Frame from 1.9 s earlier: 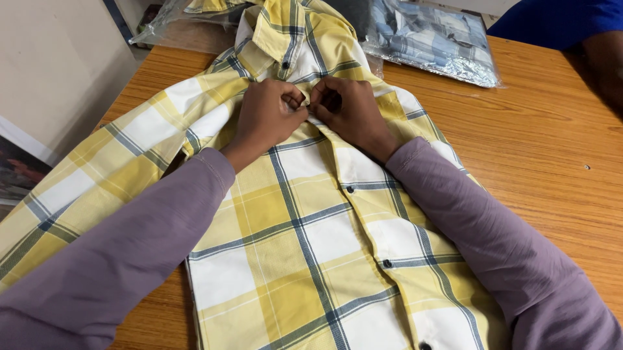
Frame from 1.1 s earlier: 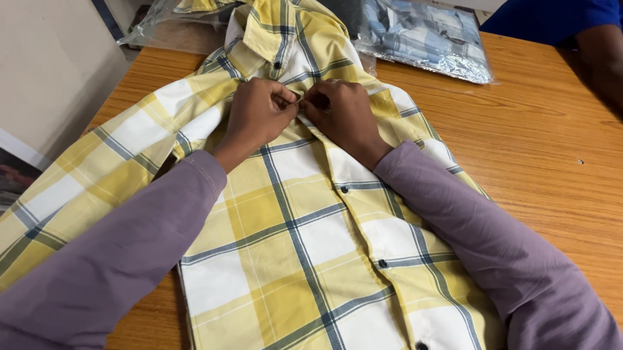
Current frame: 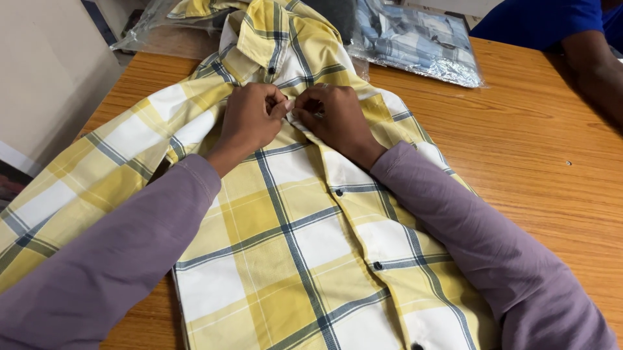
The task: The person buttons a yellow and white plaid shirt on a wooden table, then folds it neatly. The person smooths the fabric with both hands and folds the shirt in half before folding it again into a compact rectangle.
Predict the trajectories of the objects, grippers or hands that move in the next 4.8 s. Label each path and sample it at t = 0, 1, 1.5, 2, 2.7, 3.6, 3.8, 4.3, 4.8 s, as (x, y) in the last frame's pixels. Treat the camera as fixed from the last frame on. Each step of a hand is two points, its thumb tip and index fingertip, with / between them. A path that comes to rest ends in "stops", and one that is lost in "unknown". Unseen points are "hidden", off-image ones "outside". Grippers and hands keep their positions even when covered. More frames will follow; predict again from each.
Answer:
left hand: (292, 104)/(283, 109) (293, 99)/(283, 104) (297, 115)/(287, 105) (290, 116)/(287, 105) (290, 117)/(288, 106) (292, 112)/(287, 103) (291, 113)/(287, 105) (298, 103)/(284, 112) (290, 98)/(280, 105)

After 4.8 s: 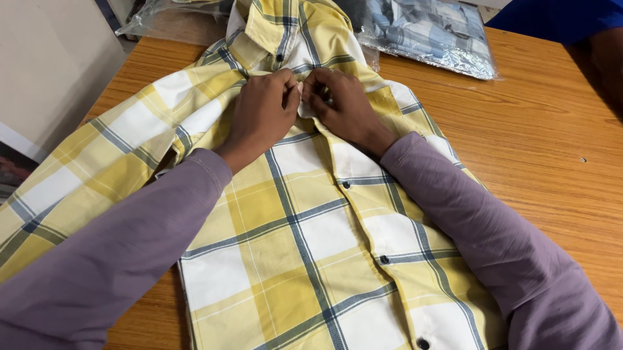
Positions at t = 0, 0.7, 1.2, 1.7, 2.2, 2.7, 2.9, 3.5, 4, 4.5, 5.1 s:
right hand: (309, 97)/(311, 92) (306, 96)/(309, 91) (302, 93)/(307, 88) (301, 89)/(310, 94) (304, 88)/(309, 93) (305, 88)/(309, 95) (306, 89)/(307, 97) (307, 85)/(311, 94) (308, 81)/(310, 90) (309, 82)/(310, 91) (313, 72)/(310, 84)

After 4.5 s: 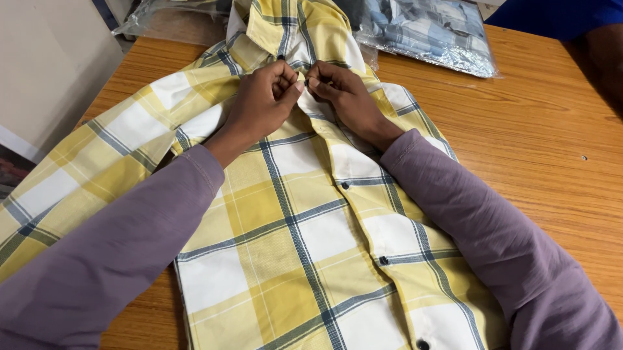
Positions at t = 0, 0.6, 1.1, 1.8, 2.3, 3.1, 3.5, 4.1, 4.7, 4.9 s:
yellow and white plaid shirt: (312, 195) (313, 196) (313, 195) (310, 192) (310, 193) (309, 195) (311, 195) (312, 196) (322, 228) (334, 221)
left hand: (304, 85)/(297, 89) (295, 76)/(293, 86) (279, 102)/(288, 70) (275, 89)/(280, 62) (279, 95)/(280, 59) (278, 92)/(266, 45) (254, 74)/(255, 46) (254, 79)/(254, 45) (164, 207)/(170, 154) (178, 239)/(163, 176)
right hand: (310, 82)/(311, 91) (314, 72)/(311, 84) (299, 98)/(305, 85) (293, 110)/(294, 89) (290, 114)/(289, 83) (287, 117)/(291, 77) (288, 131)/(291, 75) (338, 340)/(322, 273) (519, 234)/(480, 187) (520, 181)/(503, 140)

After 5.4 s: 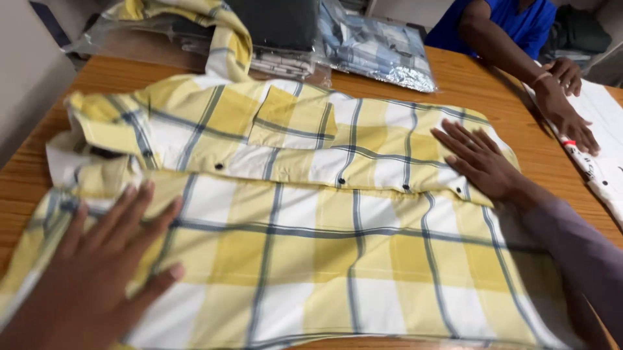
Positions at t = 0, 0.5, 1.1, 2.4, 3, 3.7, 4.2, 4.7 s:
yellow and white plaid shirt: (307, 202) (328, 200) (329, 203) (333, 203) (340, 207) (337, 213) (328, 215) (327, 214)
left hand: (179, 271)/(178, 200) (190, 276)/(196, 215) (168, 277)/(177, 219) (180, 326)/(190, 253) (316, 287)/(310, 216) (286, 319)/(283, 212) (202, 298)/(189, 211) (200, 291)/(192, 207)
right hand: (450, 159)/(436, 130) (503, 189)/(512, 171) (559, 223)/(573, 228) (525, 297)/(534, 243) (432, 280)/(434, 209) (479, 307)/(495, 215) (517, 286)/(539, 217) (520, 287)/(536, 214)

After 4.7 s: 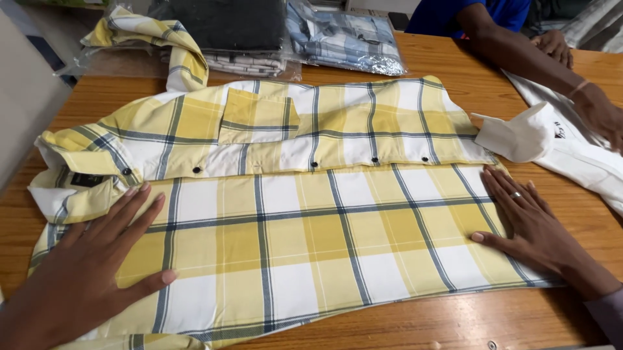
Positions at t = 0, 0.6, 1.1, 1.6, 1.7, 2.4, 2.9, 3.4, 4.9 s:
yellow and white plaid shirt: (287, 190) (292, 175) (301, 175) (296, 180) (297, 180) (293, 175) (290, 183) (289, 181) (294, 187)
white garment with printed design: (560, 141) (560, 141) (575, 137) stops
left hand: (172, 273)/(157, 197) (323, 236)/(338, 177) (324, 240)/(336, 182) (323, 241)/(334, 184) (326, 247)/(334, 183) (221, 251)/(231, 180) (207, 252)/(217, 198) (316, 262)/(316, 190) (316, 264)/(324, 202)
right hand: (473, 236)/(486, 168) (369, 260)/(355, 173) (528, 127)/(536, 106) (431, 209)/(427, 149) (400, 251)/(389, 179) (479, 219)/(485, 160) (453, 221)/(462, 158) (350, 268)/(347, 178) (450, 214)/(456, 166)

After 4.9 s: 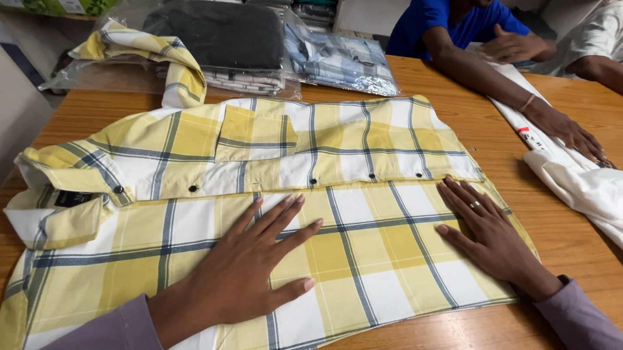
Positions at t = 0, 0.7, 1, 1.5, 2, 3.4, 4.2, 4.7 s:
left hand: (311, 284)/(318, 221) (307, 283)/(315, 220) (309, 279)/(318, 217) (311, 278)/(320, 215) (308, 247)/(321, 193) (296, 233)/(298, 186) (297, 232)/(298, 180) (297, 234)/(298, 186)
right hand: (440, 230)/(443, 182) (450, 215)/(457, 176) (453, 202)/(455, 167) (472, 186)/(466, 173) (400, 207)/(397, 167) (398, 218)/(399, 170) stops

